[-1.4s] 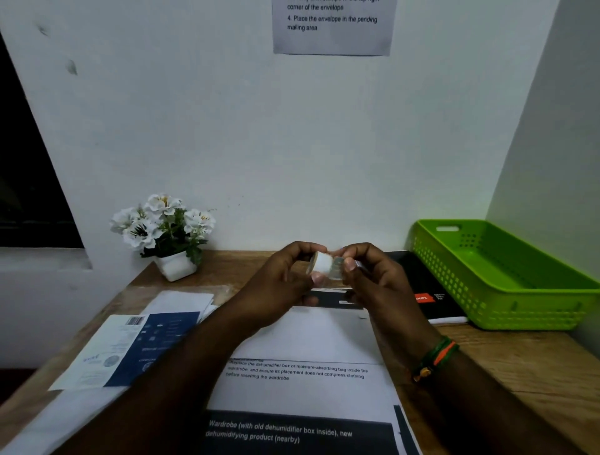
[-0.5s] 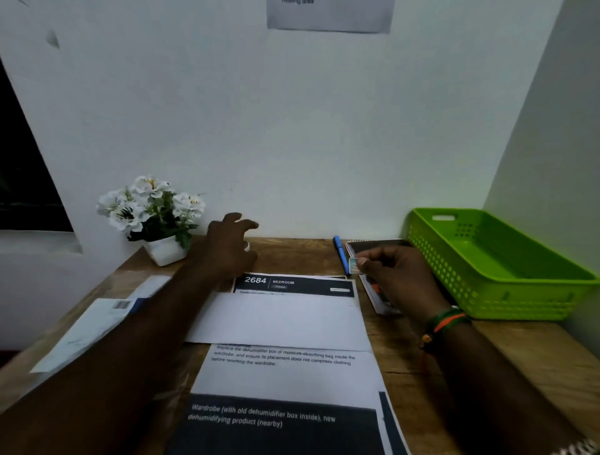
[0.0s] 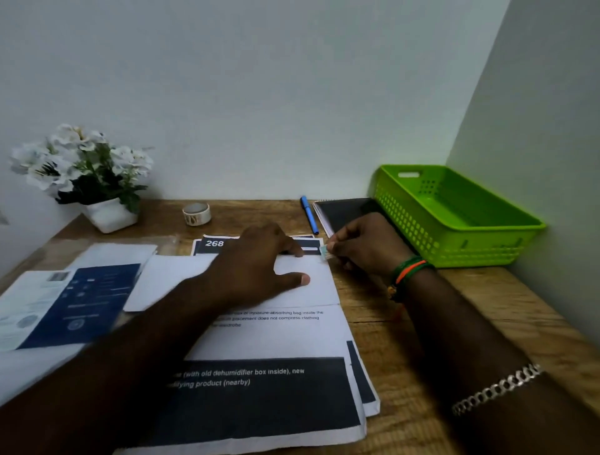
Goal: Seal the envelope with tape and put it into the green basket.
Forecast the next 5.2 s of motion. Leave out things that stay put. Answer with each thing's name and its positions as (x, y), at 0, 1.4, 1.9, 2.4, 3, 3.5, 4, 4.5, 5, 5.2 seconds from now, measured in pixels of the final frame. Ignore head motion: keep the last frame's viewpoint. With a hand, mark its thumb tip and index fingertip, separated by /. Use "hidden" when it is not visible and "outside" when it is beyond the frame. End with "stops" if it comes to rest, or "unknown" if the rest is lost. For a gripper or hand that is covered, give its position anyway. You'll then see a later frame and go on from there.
small colorful stamp: (324, 251) (319, 261) stops
left hand: (311, 278)/(304, 250) (311, 277)/(313, 251) (313, 277)/(319, 253) (311, 276)/(319, 253) (312, 277)/(315, 252) (312, 277)/(318, 251) (311, 267)/(318, 254) (321, 255)/(310, 259) (318, 262)/(312, 257) (310, 261)/(310, 258)
right hand: (330, 248)/(332, 253) (320, 257)/(323, 257) (318, 260)/(328, 255) (327, 264)/(326, 258) (320, 263)/(323, 264) (317, 267)/(320, 268) (358, 249)/(334, 244) (330, 275)/(323, 269) (351, 259)/(328, 247) (329, 274)/(315, 266)

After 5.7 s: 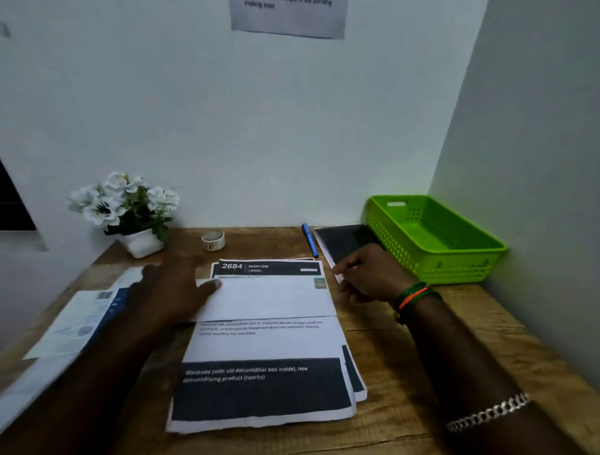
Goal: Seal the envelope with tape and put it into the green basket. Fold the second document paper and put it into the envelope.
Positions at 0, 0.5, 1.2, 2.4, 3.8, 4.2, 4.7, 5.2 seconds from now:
small colorful stamp: (320, 282) (319, 277) (543, 244) hidden hidden hidden hidden hidden
white sealed envelope: (262, 298) (243, 309) (476, 223) (438, 242) stops
printed wardrobe document sheet: (265, 333) (265, 333) (265, 333) (265, 333) (265, 329) (275, 330) (277, 333) (281, 331)
left hand: (225, 280)/(211, 265) (184, 283)/(176, 263) (341, 194)/(342, 193) (378, 262)/(376, 244) (235, 290)/(241, 284) (271, 292)/(265, 270) (258, 288)/(237, 284) (274, 297)/(256, 277)
right hand: (349, 275)/(338, 283) (321, 295)/(333, 278) (539, 269)/(541, 262) (446, 231)/(460, 243) (321, 276)/(317, 274) (294, 292)/(290, 277) (279, 293)/(275, 278) (314, 281)/(321, 281)

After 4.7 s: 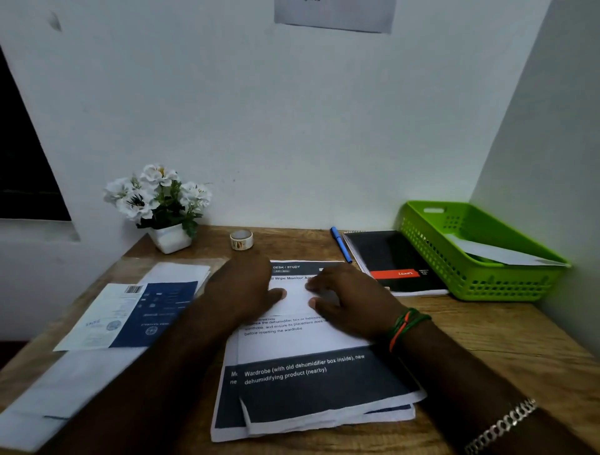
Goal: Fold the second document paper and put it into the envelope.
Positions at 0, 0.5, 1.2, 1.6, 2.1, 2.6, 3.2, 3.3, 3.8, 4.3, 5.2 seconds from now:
printed wardrobe document sheet: (317, 342) (320, 341) (311, 338) (314, 329) (309, 322) (303, 309) (305, 311) (304, 311) (302, 309) (305, 310) (307, 308)
left hand: (289, 292)/(267, 286) (306, 302)/(286, 280) (316, 275)/(307, 270) (271, 263)/(268, 265) (274, 262)/(273, 260) (288, 265)/(270, 266) (292, 309)/(282, 296) (291, 307)/(290, 289) (289, 304)/(274, 285) (286, 302)/(265, 281) (317, 275)/(316, 262)
right hand: (311, 298)/(307, 282) (347, 288)/(355, 288) (328, 275)/(327, 275) (336, 270)/(338, 270) (357, 265)/(359, 270) (353, 271)/(355, 270) (330, 301)/(325, 283) (319, 303)/(311, 282) (315, 305)/(311, 285) (331, 290)/(337, 284) (328, 272)/(330, 272)

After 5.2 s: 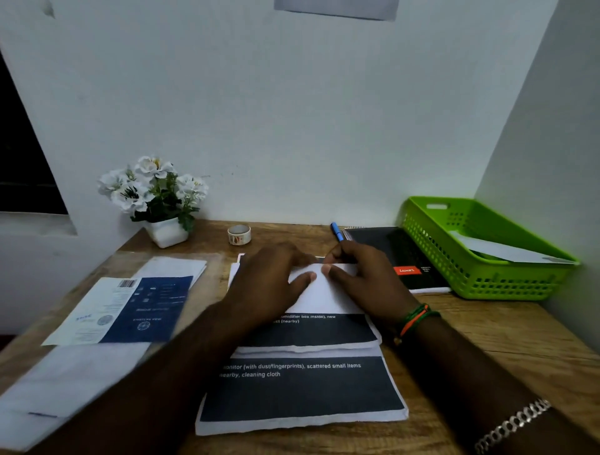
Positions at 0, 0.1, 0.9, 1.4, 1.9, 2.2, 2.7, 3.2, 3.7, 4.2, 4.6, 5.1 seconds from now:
printed wardrobe document sheet: (305, 305) (302, 303) (306, 281) (306, 290) (310, 295) (306, 295) (307, 295) (308, 294) (312, 284) (309, 296) (307, 297) (298, 304)
left hand: (315, 271)/(314, 258) (308, 262)/(309, 261) (265, 255)/(268, 250) (260, 306)/(267, 297) (302, 304)/(294, 277) (301, 303)/(295, 273) (303, 301)/(301, 267) (287, 259)/(278, 265) (271, 255)/(266, 265) (266, 277)/(265, 274) (268, 294)/(269, 288) (271, 295)/(271, 288)
right hand: (326, 267)/(328, 268) (328, 267)/(329, 268) (361, 251)/(365, 252) (356, 297)/(357, 298) (334, 291)/(342, 295) (314, 285)/(314, 275) (316, 278)/(320, 275) (328, 266)/(329, 268) (344, 261)/(348, 265) (351, 275)/(352, 273) (344, 295)/(342, 293) (346, 292)/(345, 296)

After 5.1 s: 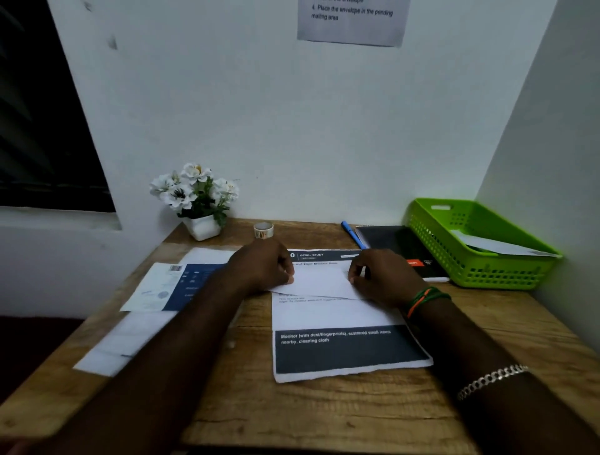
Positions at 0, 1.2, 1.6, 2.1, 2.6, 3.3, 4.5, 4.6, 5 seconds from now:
printed wardrobe document sheet: (319, 282) (265, 314) (265, 314) (265, 314) (265, 314) (265, 314) (265, 314) (265, 314) (347, 278)
white envelope with yellow strip: (141, 330) (149, 327) (148, 324) (116, 303) (213, 208) (290, 255) (300, 268) (297, 263) (272, 260)
left hand: (293, 280)/(293, 275) (117, 360)/(138, 305) (136, 363)/(138, 305) (96, 321)/(92, 307) (256, 248)/(167, 134) (310, 288)/(326, 216) (341, 296)/(338, 235) (334, 288)/(329, 232) (305, 283)/(299, 226)
right hand: (356, 278)/(355, 282) (162, 358)/(156, 344) (151, 324)/(155, 331) (120, 322)/(106, 316) (240, 219)/(244, 188) (361, 251)/(353, 249) (353, 266)/(352, 259) (357, 253)/(356, 250) (360, 294)/(359, 269)

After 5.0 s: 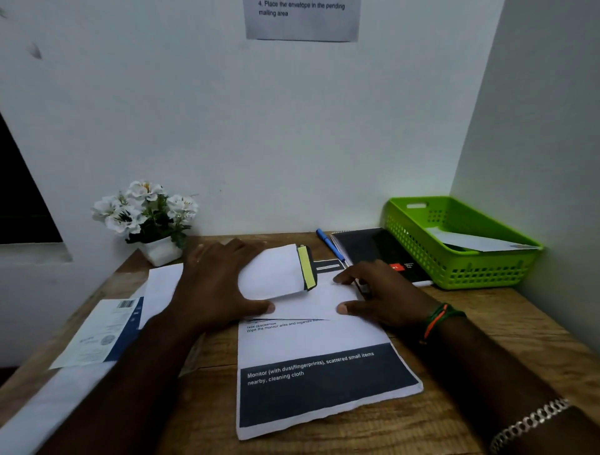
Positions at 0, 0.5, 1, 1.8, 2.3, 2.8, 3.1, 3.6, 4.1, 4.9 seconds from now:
printed wardrobe document sheet: (314, 302) (358, 234) (347, 228) (340, 257) (334, 265) (321, 265) (314, 259) hidden hidden hidden
white envelope with yellow strip: (239, 281) (225, 266) (211, 268) (206, 290) (225, 292) (230, 288) (233, 286) (247, 287) stops
left hand: (275, 305)/(265, 241) (270, 288)/(250, 218) (260, 280)/(239, 216) (273, 294)/(262, 229) (284, 306)/(283, 237) (286, 303)/(289, 237) (290, 299)/(286, 235) (301, 301)/(300, 237) (305, 301)/(299, 225) (311, 302)/(304, 261)
right hand: (338, 309)/(336, 280) (401, 236)/(399, 231) (398, 227)/(395, 221) (384, 241)/(379, 234) (372, 247)/(365, 240) (352, 254)/(347, 239) (347, 256)/(340, 248) (333, 263)/(317, 261) (327, 271)/(344, 240) (327, 263)/(334, 253)

